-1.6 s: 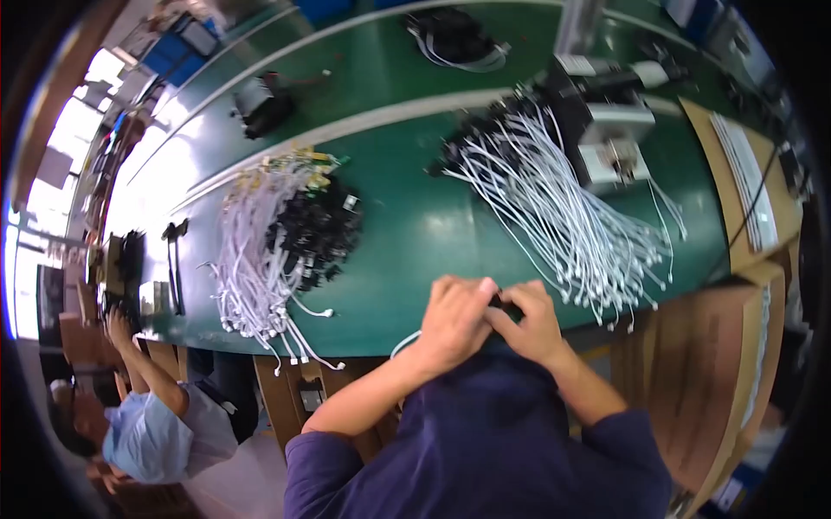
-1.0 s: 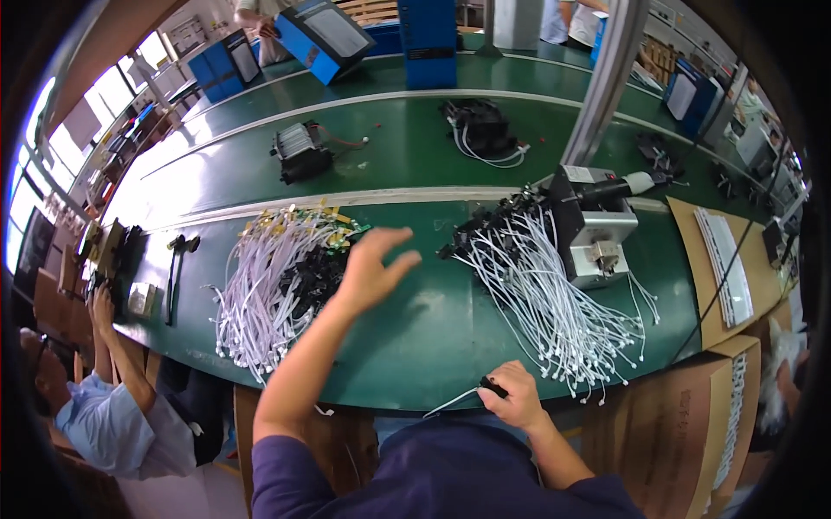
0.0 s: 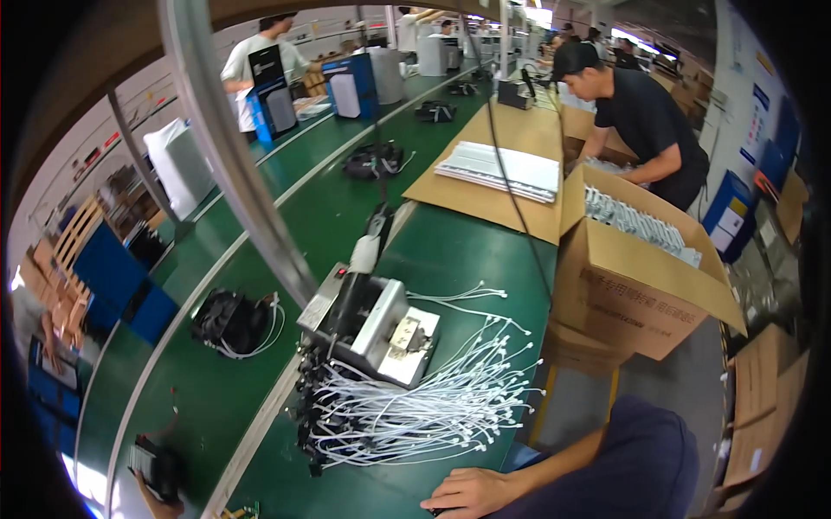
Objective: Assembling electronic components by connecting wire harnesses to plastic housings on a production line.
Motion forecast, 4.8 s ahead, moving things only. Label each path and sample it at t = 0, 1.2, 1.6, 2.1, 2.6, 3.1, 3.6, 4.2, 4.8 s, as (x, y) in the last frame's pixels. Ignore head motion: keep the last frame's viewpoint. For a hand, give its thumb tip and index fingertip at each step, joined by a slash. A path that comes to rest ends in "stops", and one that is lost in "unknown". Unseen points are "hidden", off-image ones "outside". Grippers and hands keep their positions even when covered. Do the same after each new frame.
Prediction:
black plastic housing with red wires: (156, 468) outside outside outside outside outside outside outside outside
small black connector with white wire: (438, 510) (420, 436) (396, 511) (402, 496) (401, 497) (401, 492) (399, 492) (398, 493) (398, 502)
green circuit board with ribbon cable: hidden hidden hidden hidden (255, 495) (234, 509) outside hidden outside
left hand: (146, 472)/(150, 472) outside outside outside (249, 504)/(249, 492) (232, 514)/(224, 506) outside unknown
right hand: (446, 518)/(435, 509) (433, 440)/(401, 422) (408, 509)/(381, 512) (416, 494)/(390, 488) (415, 500)/(390, 490) (413, 495)/(390, 485) (411, 495)/(388, 485) (412, 493)/(388, 484) (409, 503)/(383, 499)

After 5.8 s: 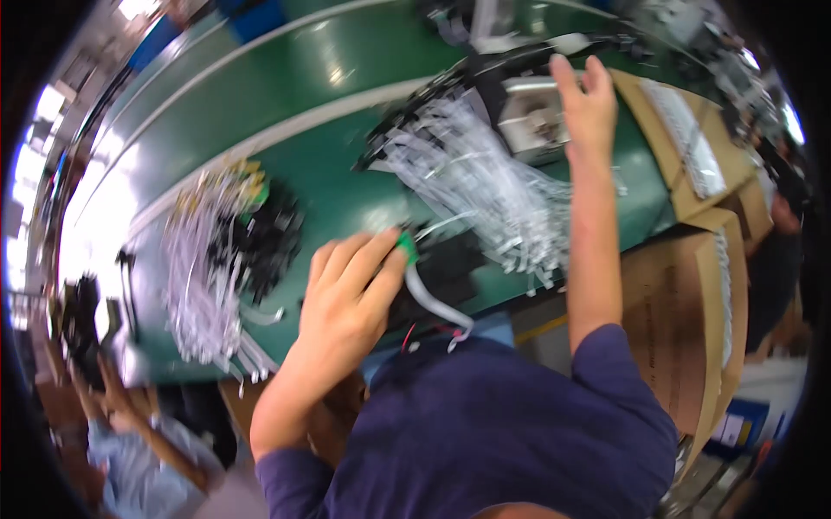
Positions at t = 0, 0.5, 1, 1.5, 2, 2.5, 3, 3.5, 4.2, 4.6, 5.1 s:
black plastic housing with red wires: (428, 270) (404, 274) (413, 251) (420, 251) (406, 267) (407, 267) (404, 271) (413, 279) (415, 260) (411, 249) (403, 238)
green circuit board with ribbon cable: (406, 248) (363, 255) (379, 229) (391, 222) (398, 230) (398, 228) (401, 229) (404, 239) (392, 232) (387, 221) (382, 209)
black electric screwdriver: (552, 52) (581, 25) (595, 61) (596, 95) (329, 136) (332, 133) (346, 148) (364, 170) (550, 57) (551, 48) (551, 48)
left hand: (382, 280)/(396, 255) (358, 269)/(364, 252) (365, 250)/(373, 232) (367, 255)/(380, 231) (380, 269)/(392, 237) (381, 266)/(392, 236) (390, 265)/(391, 238) (393, 272)/(395, 245) (380, 255)/(348, 185) (373, 243)/(337, 170) (404, 302)/(367, 176)
right hand: (543, 63)/(564, 58) (568, 9)/(569, 13) (581, 46)/(578, 45) (671, 85)/(596, 42) outside/(296, 37) outside/(300, 50) outside/(294, 74) (517, 26)/(305, 121) (578, 44)/(562, 48) (462, 199)/(455, 187) (454, 262)/(454, 241)

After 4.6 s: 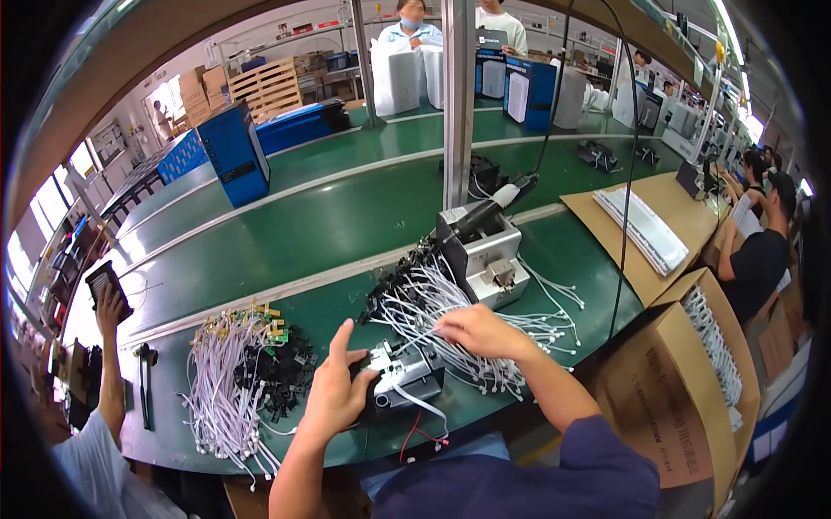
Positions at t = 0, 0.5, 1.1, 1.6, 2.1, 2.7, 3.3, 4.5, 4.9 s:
black plastic housing with red wires: (400, 379) (358, 378) (343, 447) (312, 189) (316, 180) (299, 129) stops
green circuit board with ribbon cable: (382, 359) (378, 350) (395, 388) (316, 153) hidden hidden hidden hidden hidden
left hand: (372, 376)/(346, 323) (397, 418)/(366, 328) (386, 448)/(383, 364) (326, 397)/(314, 380) (377, 425)/(369, 419) (348, 500)/(344, 494) outside (298, 449)/(293, 435) (303, 454)/(299, 442)
right hand: (439, 342)/(433, 333) (435, 388)/(432, 372) (452, 420)/(436, 370) (358, 264)/(361, 189) (350, 232)/(340, 211) (327, 286)/(334, 277) (353, 353)/(356, 348) (347, 366)/(352, 362) (347, 371)/(353, 368)

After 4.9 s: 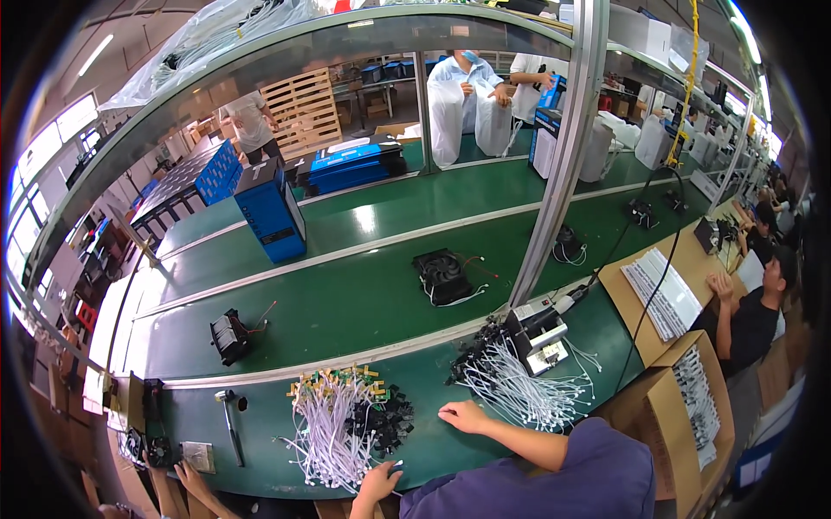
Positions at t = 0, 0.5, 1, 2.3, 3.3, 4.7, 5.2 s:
clear plastic bag of wires: (214, 43) (214, 43) (214, 43) (191, 49) (190, 33) (184, 48) hidden
bundle of white wire harnesses: hidden hidden hidden hidden outside (595, 86) (429, 350)
left hand: (401, 473)/(393, 464) (406, 472)/(398, 462) (401, 466)/(393, 458) (374, 459)/(368, 450) (378, 461)/(370, 449) (88, 116)/(117, 114) (451, 399)/(434, 370)
right hand: (440, 415)/(441, 411) (442, 414)/(443, 410) (432, 402)/(432, 397) (215, 31)/(233, 24) (216, 15)/outside unknown

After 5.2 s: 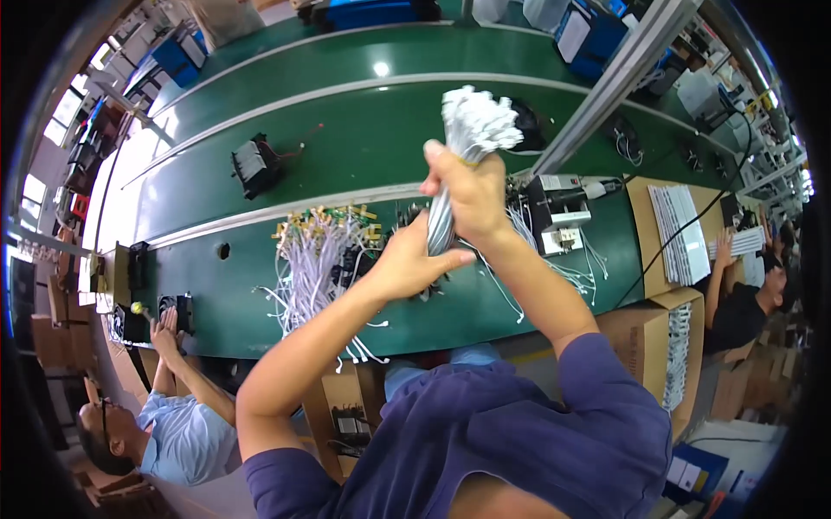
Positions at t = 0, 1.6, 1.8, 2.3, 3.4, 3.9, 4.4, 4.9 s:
bundle of white wire harnesses: (451, 195) (499, 333) (496, 333) (484, 337) (468, 346) (491, 360) (425, 394) (389, 417)
yellow rubber band: hidden (499, 310) (497, 310) (489, 321) (495, 334) (516, 330) hidden hidden
yellow rubber band: hidden (501, 372) (498, 373) (482, 378) (460, 384) (455, 397) (450, 412) (415, 437)
left hand: (465, 263)/(448, 222) (505, 318)/(501, 307) (510, 322)/(500, 309) (500, 324)/(490, 306) (489, 333)/(471, 313) (508, 358)/(500, 352) (427, 398)/(428, 380) (389, 408)/(387, 399)
right hand: (432, 155)/(435, 158) (514, 316)/(516, 310) (511, 310)/(513, 307) (504, 319)/(501, 310) (519, 335)/(506, 337) (519, 329)/(514, 329) (499, 365)/(497, 366) (465, 323)/(463, 324)

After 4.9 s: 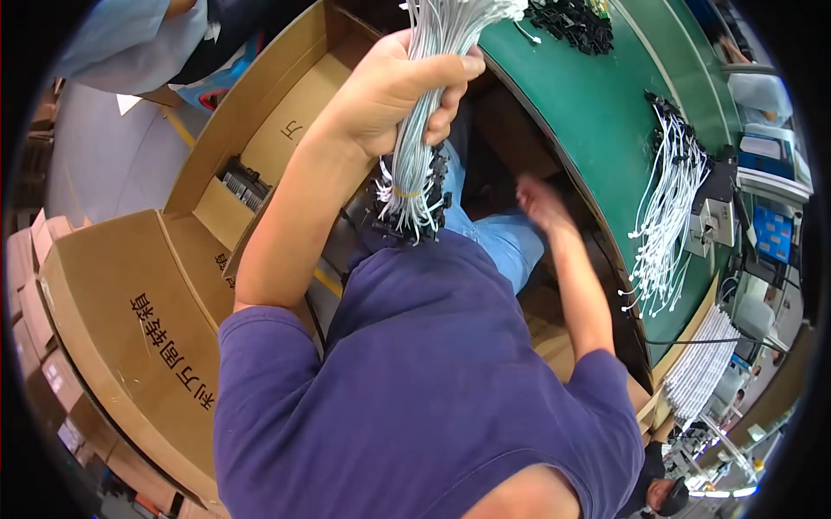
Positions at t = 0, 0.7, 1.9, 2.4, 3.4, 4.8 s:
bundle of white wire harnesses: (426, 97) (560, 144) (620, 257) (624, 268) (605, 219) (584, 185)
left hand: (473, 66)/(471, 65) (629, 126)/(613, 130) (646, 294)/(645, 280) (647, 314)/(653, 292) (589, 262)/(588, 243) (587, 194)/(603, 166)
right hand: (519, 184)/(513, 184) (490, 177)/(505, 159) (546, 275)/(561, 243) (594, 280)/(612, 241) (611, 226)/(616, 192) (605, 195)/(616, 186)

